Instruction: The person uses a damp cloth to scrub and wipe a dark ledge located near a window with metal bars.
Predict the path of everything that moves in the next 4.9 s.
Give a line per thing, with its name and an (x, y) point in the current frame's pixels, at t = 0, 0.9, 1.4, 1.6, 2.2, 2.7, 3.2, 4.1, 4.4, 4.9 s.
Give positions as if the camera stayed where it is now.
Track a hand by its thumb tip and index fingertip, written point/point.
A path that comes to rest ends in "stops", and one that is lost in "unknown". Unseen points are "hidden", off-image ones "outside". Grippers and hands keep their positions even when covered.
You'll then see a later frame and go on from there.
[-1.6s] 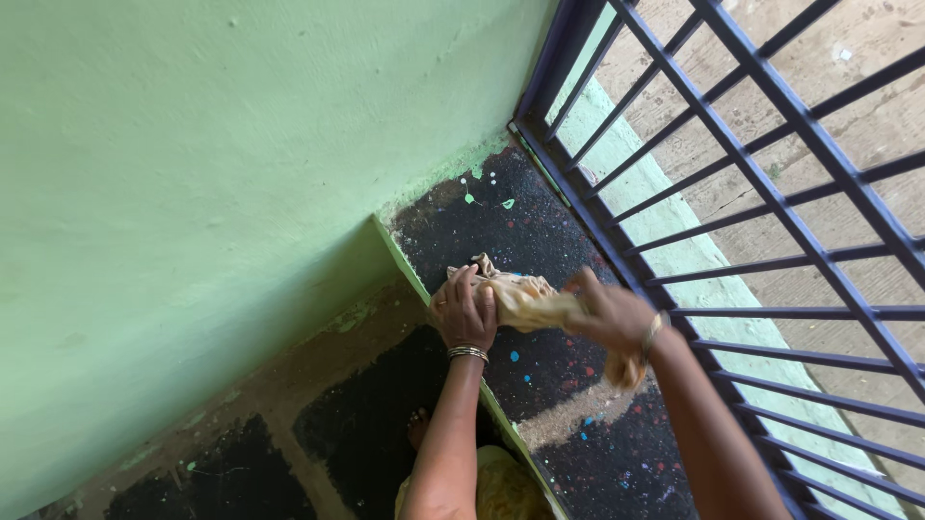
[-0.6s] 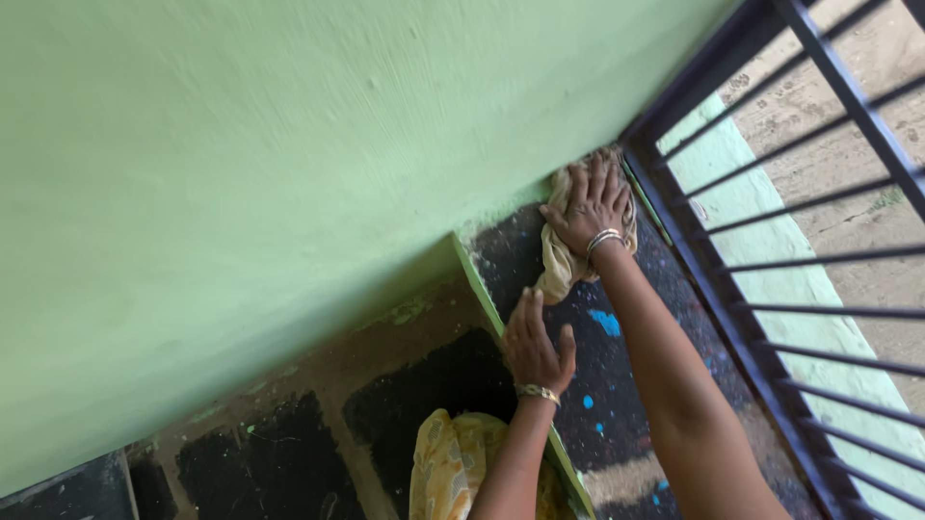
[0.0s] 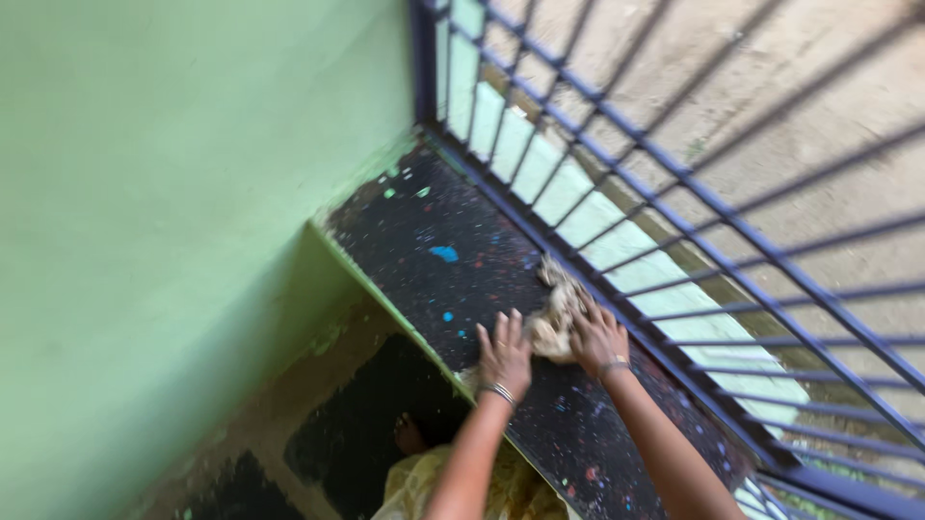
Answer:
beige cleaning cloth: (558, 315) (504, 350) (494, 300) (517, 316) (545, 346) (514, 263) (505, 290) (398, 161) (395, 164) (450, 238)
left hand: (522, 352)/(528, 324) (496, 350)/(459, 334) (469, 307)/(455, 300) (446, 302)/(430, 305) (515, 288)/(509, 282) (424, 245)/(418, 238) (488, 345)/(466, 299) (378, 200)/(350, 170) (378, 194)/(352, 165) (445, 288)/(420, 257)
right hand: (573, 335)/(570, 308) (506, 346)/(515, 333) (544, 303)/(567, 297) (560, 294)/(576, 294) (599, 288)/(594, 272) (593, 240)/(601, 227) (534, 327)/(542, 281) (375, 177)/(382, 135) (372, 170)/(384, 136) (449, 291)/(456, 255)

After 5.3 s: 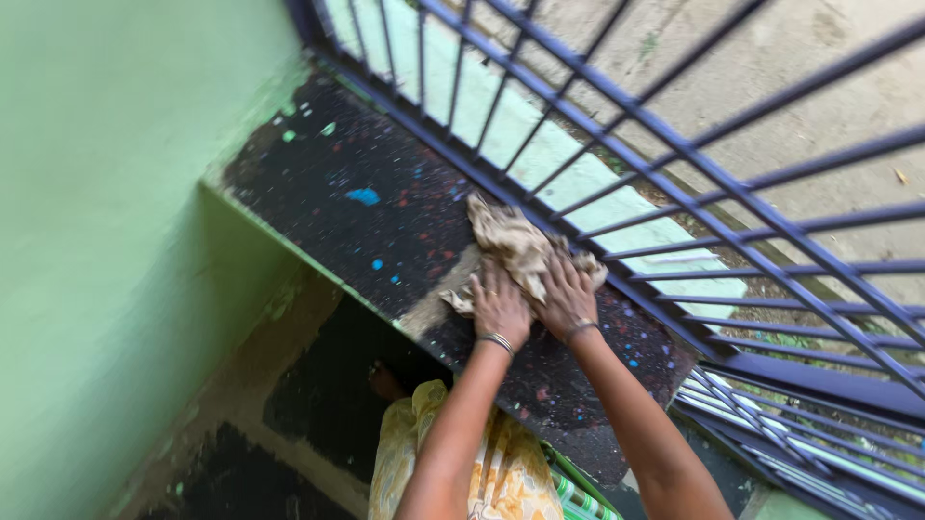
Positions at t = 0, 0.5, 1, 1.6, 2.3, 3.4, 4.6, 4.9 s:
beige cleaning cloth: (520, 257) (627, 365) (479, 322) (294, 155) (296, 129) (622, 379) (419, 236) (417, 226)
left hand: (527, 302)/(510, 267) (590, 401)/(605, 371) (420, 341)/(422, 330) (287, 182)/(255, 156) (313, 183)/(275, 155) (581, 407)/(604, 397) (390, 260)/(374, 227) (389, 249)/(372, 221)
right hand: (531, 298)/(544, 266) (620, 410)/(643, 383) (466, 378)/(466, 347) (283, 203)/(286, 162) (295, 180)/(298, 143) (604, 439)/(625, 422) (445, 243)/(454, 217) (418, 249)/(430, 201)

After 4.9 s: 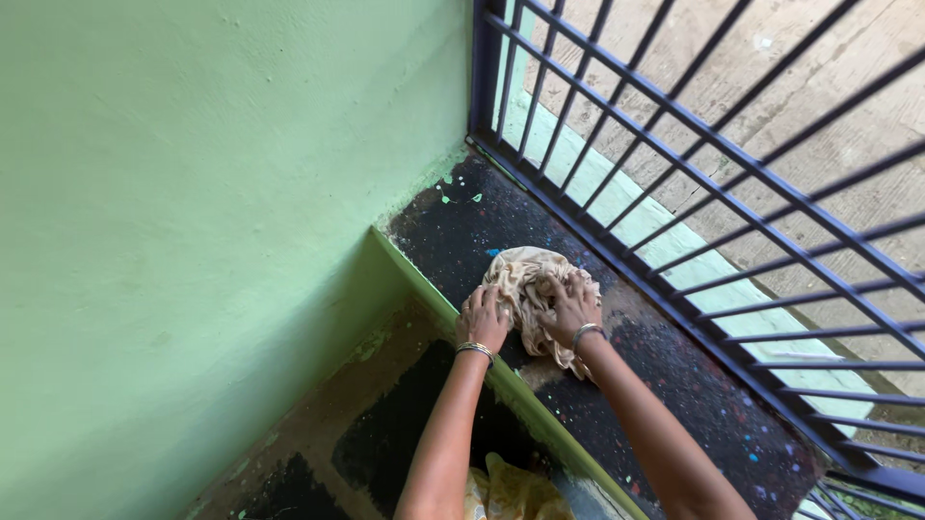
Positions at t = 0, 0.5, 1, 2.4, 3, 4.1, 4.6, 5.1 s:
beige cleaning cloth: (535, 295) (538, 245) (496, 168) (441, 201) (497, 213) (585, 252) (463, 191) (464, 272)
left hand: (506, 312)/(494, 285) (484, 249)/(471, 231) (473, 225)/(455, 205) (449, 233)/(418, 218) (484, 254)/(463, 229) (550, 296)/(531, 270) (554, 292)/(525, 263) (539, 311)/(518, 282)
right hand: (534, 316)/(550, 275) (487, 256)/(495, 222) (441, 156)/(449, 149) (424, 232)/(413, 211) (496, 229)/(485, 199) (557, 276)/(558, 244) (439, 219)/(443, 204) (483, 282)/(456, 258)

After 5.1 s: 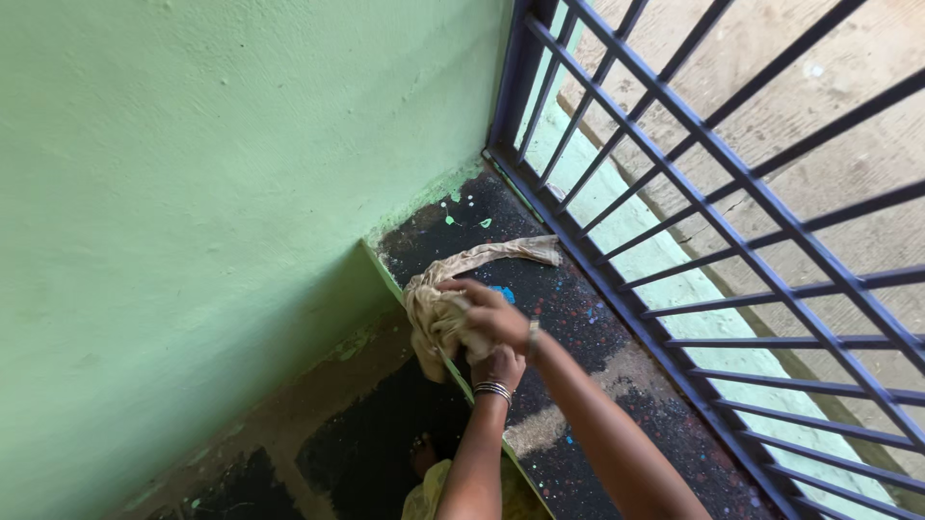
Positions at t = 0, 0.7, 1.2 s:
beige cleaning cloth: (448, 306) (485, 243) (458, 216)
left hand: (522, 347)/(506, 312) (529, 332)/(525, 316) (515, 314)/(494, 288)
right hand: (467, 323)/(442, 287) (462, 265)/(459, 226) (447, 248)/(450, 215)

